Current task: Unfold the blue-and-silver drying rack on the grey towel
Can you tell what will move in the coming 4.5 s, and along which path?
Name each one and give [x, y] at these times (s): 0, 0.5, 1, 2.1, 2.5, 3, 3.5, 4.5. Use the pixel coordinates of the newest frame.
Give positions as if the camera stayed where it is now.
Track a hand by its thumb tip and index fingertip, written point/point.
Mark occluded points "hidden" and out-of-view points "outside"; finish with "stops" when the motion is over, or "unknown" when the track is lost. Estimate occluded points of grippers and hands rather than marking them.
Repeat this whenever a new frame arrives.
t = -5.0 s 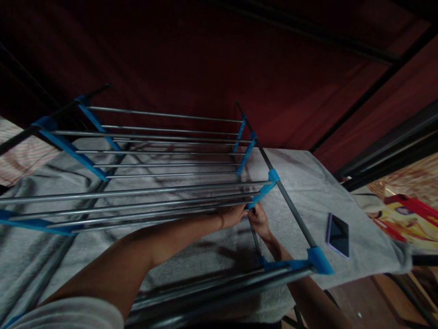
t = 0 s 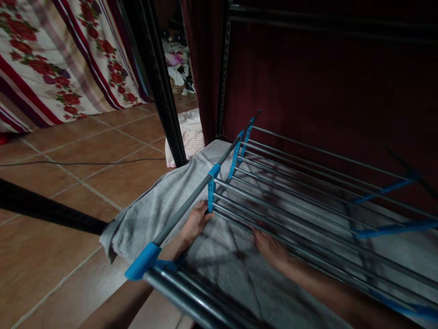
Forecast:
blue-and-silver drying rack: [281, 206] [281, 206] [288, 212] [288, 210] [297, 217] [323, 227] [323, 227] [331, 242]
right hand: [254, 237]/[247, 229] [244, 232]/[245, 228] [245, 235]/[241, 226] [277, 239]/[271, 237] [278, 242]/[270, 230] outside outside outside

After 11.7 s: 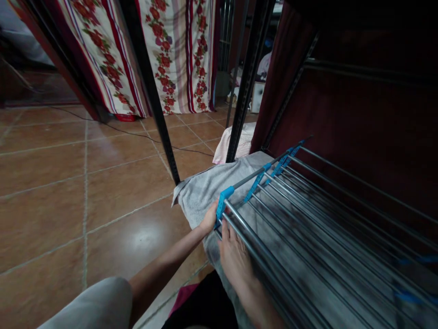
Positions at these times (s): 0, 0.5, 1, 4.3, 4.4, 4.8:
blue-and-silver drying rack: [308, 228] [314, 234] [313, 233] [331, 248] [326, 243] [321, 238]
left hand: [220, 197]/[228, 210] [219, 192]/[233, 210] [221, 193]/[227, 214] [212, 193]/[225, 203] [217, 206]/[222, 215] [223, 213]/[225, 219]
right hand: [223, 242]/[222, 223] [247, 246]/[241, 233] [244, 244]/[242, 232] [242, 281]/[234, 260] [243, 280]/[236, 260] [243, 265]/[240, 256]

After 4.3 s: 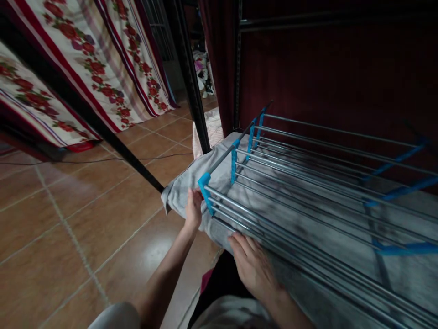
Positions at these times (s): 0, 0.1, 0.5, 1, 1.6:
blue-and-silver drying rack: [301, 192] [300, 190] [297, 188] stops
left hand: [190, 187]/[207, 191] [202, 197]/[211, 203] [212, 201]/[215, 205] [210, 201]/[216, 206] [213, 204]/[217, 207]
right hand: [241, 247]/[229, 234] [244, 247]/[235, 234] [243, 236]/[239, 230] stops

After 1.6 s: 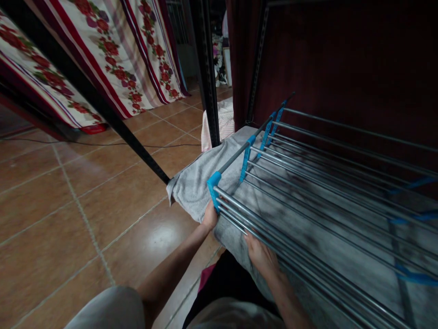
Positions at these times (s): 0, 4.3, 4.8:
blue-and-silver drying rack: [313, 194] [343, 200] [343, 195]
right hand: [249, 238]/[245, 234] outside unknown

